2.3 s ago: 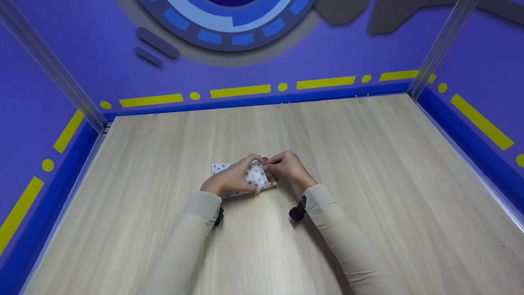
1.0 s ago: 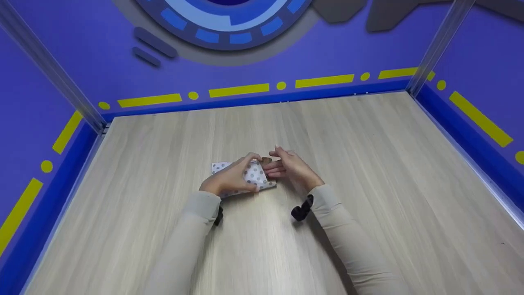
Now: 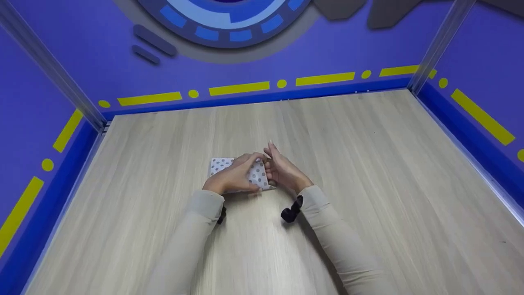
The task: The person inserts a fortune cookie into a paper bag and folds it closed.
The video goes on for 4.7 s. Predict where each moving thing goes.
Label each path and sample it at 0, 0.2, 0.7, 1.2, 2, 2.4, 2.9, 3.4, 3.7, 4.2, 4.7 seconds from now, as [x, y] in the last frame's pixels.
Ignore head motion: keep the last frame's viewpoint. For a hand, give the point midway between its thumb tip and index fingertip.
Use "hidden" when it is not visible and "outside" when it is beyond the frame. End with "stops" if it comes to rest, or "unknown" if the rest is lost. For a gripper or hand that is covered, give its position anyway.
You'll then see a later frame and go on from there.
white polka-dot paper bag: [242, 174] [242, 174] [242, 174] [242, 175] [242, 175] [244, 175] [252, 167] [261, 167] [265, 166] [269, 168] [271, 170]
left hand: [266, 178] [265, 178] [265, 177] [265, 176] [261, 170] [259, 159] [255, 147] [254, 146] [258, 149] [266, 153] [268, 154]
right hand: [270, 149] [272, 150] [272, 162] [273, 184] [270, 183] [274, 171] [279, 159] [286, 151] [288, 148] [291, 140] [282, 153]

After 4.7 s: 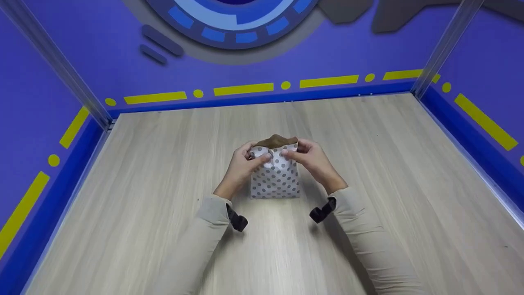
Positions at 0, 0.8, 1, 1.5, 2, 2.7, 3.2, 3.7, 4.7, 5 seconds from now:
white polka-dot paper bag: [274, 170] [274, 174] [275, 176] [273, 179] [273, 183] [273, 187] [273, 189] stops
left hand: [271, 153] [269, 157] [267, 156] [264, 155] [264, 159] [263, 167] [264, 169] [265, 167] [271, 166] [272, 168]
right hand: [286, 153] [287, 153] [286, 153] [287, 154] [290, 155] [291, 163] [292, 162] [288, 161] [276, 166] [275, 169]

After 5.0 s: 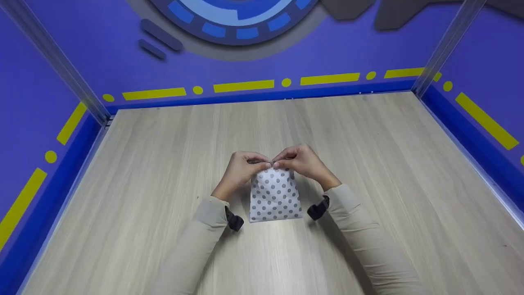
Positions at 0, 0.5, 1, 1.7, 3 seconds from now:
left hand: [273, 166] [268, 165] [266, 164] [261, 163] [259, 163]
right hand: [277, 167] [281, 163] [286, 164] [290, 160] [300, 162]

